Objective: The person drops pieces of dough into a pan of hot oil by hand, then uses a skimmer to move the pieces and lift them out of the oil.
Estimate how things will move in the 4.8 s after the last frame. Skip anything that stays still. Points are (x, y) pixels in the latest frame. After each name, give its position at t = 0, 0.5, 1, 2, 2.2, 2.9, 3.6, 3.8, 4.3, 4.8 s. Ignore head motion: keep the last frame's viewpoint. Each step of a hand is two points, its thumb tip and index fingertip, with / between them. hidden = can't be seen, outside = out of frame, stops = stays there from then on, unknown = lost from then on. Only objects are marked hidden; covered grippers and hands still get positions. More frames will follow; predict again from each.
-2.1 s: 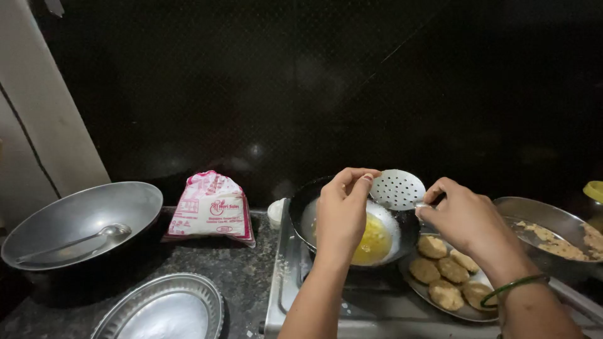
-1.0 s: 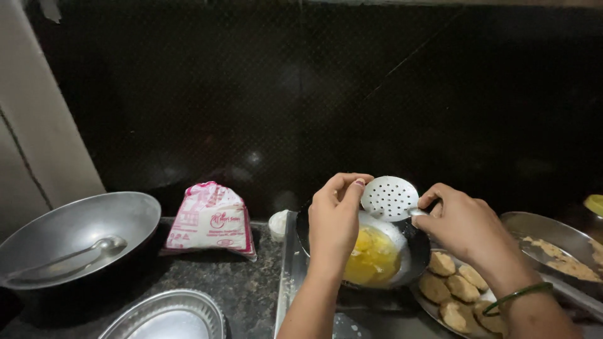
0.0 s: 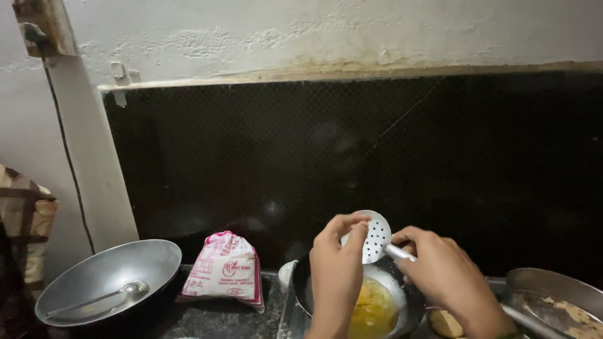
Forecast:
perforated metal skimmer: (373, 237) (374, 240) (372, 246) (373, 245) (374, 244) (375, 243) (372, 248) (371, 254) (368, 265) (368, 264)
left hand: (362, 223)/(366, 222) (352, 228)/(358, 225) (352, 228)/(359, 228) (350, 227)/(359, 225) (351, 227)/(361, 226) (346, 227)/(356, 225) (346, 228)/(356, 226) (348, 230)/(358, 227) stops
right hand: (397, 264)/(394, 251) (408, 268)/(401, 249) (411, 277)/(402, 255) (411, 270)/(401, 252) (413, 271)/(404, 254) (418, 269)/(406, 250) (417, 278)/(403, 256) (416, 280)/(401, 261) (412, 296)/(397, 271) (411, 292)/(400, 271)

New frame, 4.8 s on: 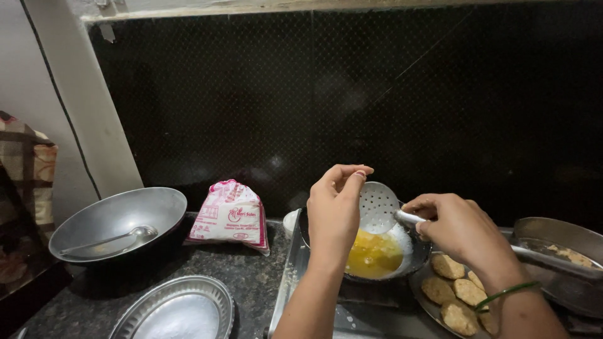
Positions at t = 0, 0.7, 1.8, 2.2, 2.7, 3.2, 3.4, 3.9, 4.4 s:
perforated metal skimmer: (377, 208) (379, 216) (384, 216) (386, 221) (376, 227) (371, 222) (369, 221) (370, 214) (370, 213)
round dough patty: (367, 246) (367, 246) (367, 246) (367, 246) (362, 241) (355, 256) stops
right hand: (420, 234)/(410, 215) (417, 225)/(407, 215) (418, 218)/(409, 215) (413, 221)/(409, 218) (411, 228)/(401, 222) (411, 228)/(397, 218) (410, 228)/(397, 218) (408, 223)/(399, 212) (410, 224)/(401, 214)

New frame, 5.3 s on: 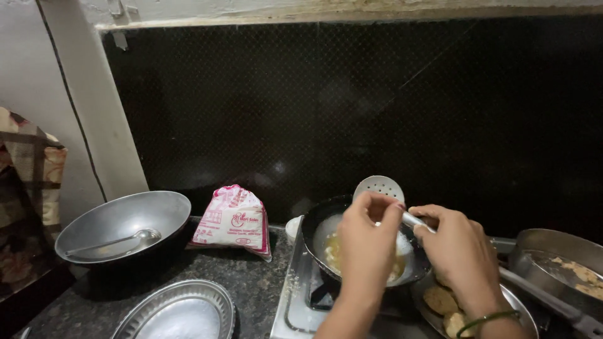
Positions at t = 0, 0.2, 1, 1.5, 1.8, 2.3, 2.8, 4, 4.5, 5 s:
perforated metal skimmer: (381, 190) (387, 198) (392, 203) (390, 205) (387, 206) (388, 207) (387, 209) (385, 211) (402, 204) (398, 206)
left hand: (396, 204)/(396, 206) (418, 219)/(414, 223) (445, 238)/(439, 236) (447, 237)/(438, 238) (447, 238)/(437, 237) (447, 238)/(437, 237) (449, 239)/(437, 236) (446, 238)/(436, 236) (381, 194)/(383, 194) (358, 178)/(365, 178)
right hand: (418, 230)/(415, 218) (425, 233)/(422, 221) (431, 236)/(423, 230) (435, 232)/(422, 227) (429, 238)/(418, 230) (431, 234)/(421, 231) (435, 233)/(424, 236) (433, 234)/(425, 236) (441, 236)/(439, 225) (442, 233)/(439, 224)

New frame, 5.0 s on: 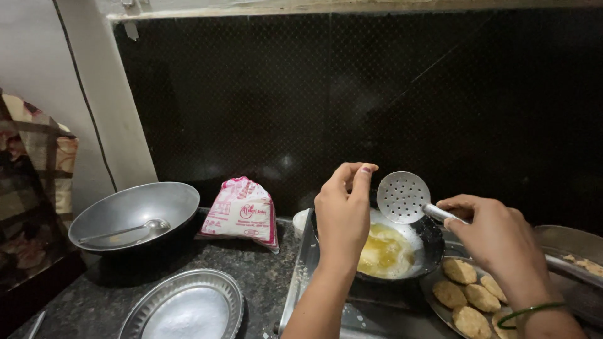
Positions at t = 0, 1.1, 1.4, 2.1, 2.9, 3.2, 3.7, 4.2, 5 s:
perforated metal skimmer: (404, 198) (402, 199) (401, 200) (400, 203) (392, 203) stops
right hand: (448, 225)/(445, 216) (447, 227)/(445, 217) (446, 228)/(444, 217) (447, 231)/(444, 217) (439, 230)/(437, 217) (441, 231)/(438, 218) stops

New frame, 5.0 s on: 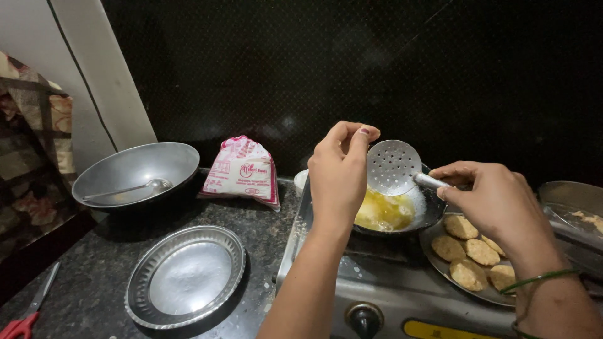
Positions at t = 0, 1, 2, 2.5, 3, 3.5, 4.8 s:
perforated metal skimmer: (393, 168) (391, 168) (388, 174) (387, 166) (394, 186) (396, 201) (355, 201)
left hand: (361, 129)/(371, 131) (359, 130)/(369, 132) (356, 132)/(366, 135) (357, 108)/(367, 112) (371, 95)/(378, 99) (365, 102)/(373, 108) (359, 104)/(366, 109)
right hand: (439, 194)/(440, 179) (438, 193)/(436, 178) (434, 197)/(433, 182) (434, 181)/(432, 169) (436, 184)/(427, 175) (429, 198)/(420, 191) (395, 198)/(389, 188)

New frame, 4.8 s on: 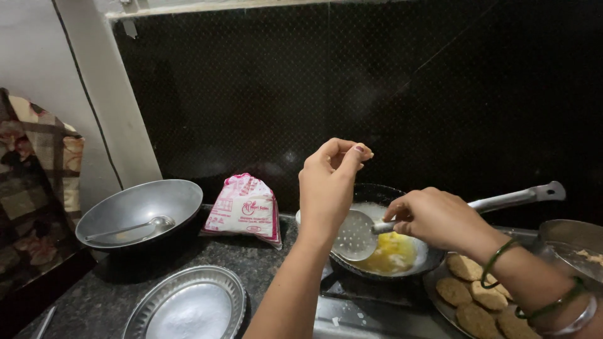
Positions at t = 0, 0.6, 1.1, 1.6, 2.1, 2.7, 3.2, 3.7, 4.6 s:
perforated metal skimmer: (356, 235) (368, 210) (382, 179) (412, 169) (379, 190) (380, 194) (377, 196) (375, 195) (374, 201)
left hand: (357, 145)/(363, 149) (354, 149)/(362, 153) (403, 102)/(404, 106) (429, 147)/(427, 148) (461, 187)/(461, 173) (458, 194)/(464, 181) (458, 192)/(461, 184) (457, 191)/(459, 184) (455, 197)/(458, 185)
right hand: (395, 233)/(389, 222) (408, 212)/(405, 202) (419, 170)/(415, 158) (445, 186)/(443, 184) (456, 208)/(465, 211) (451, 209)/(460, 220) (448, 205)/(458, 216) (450, 205)/(458, 213) (451, 208)/(456, 223)

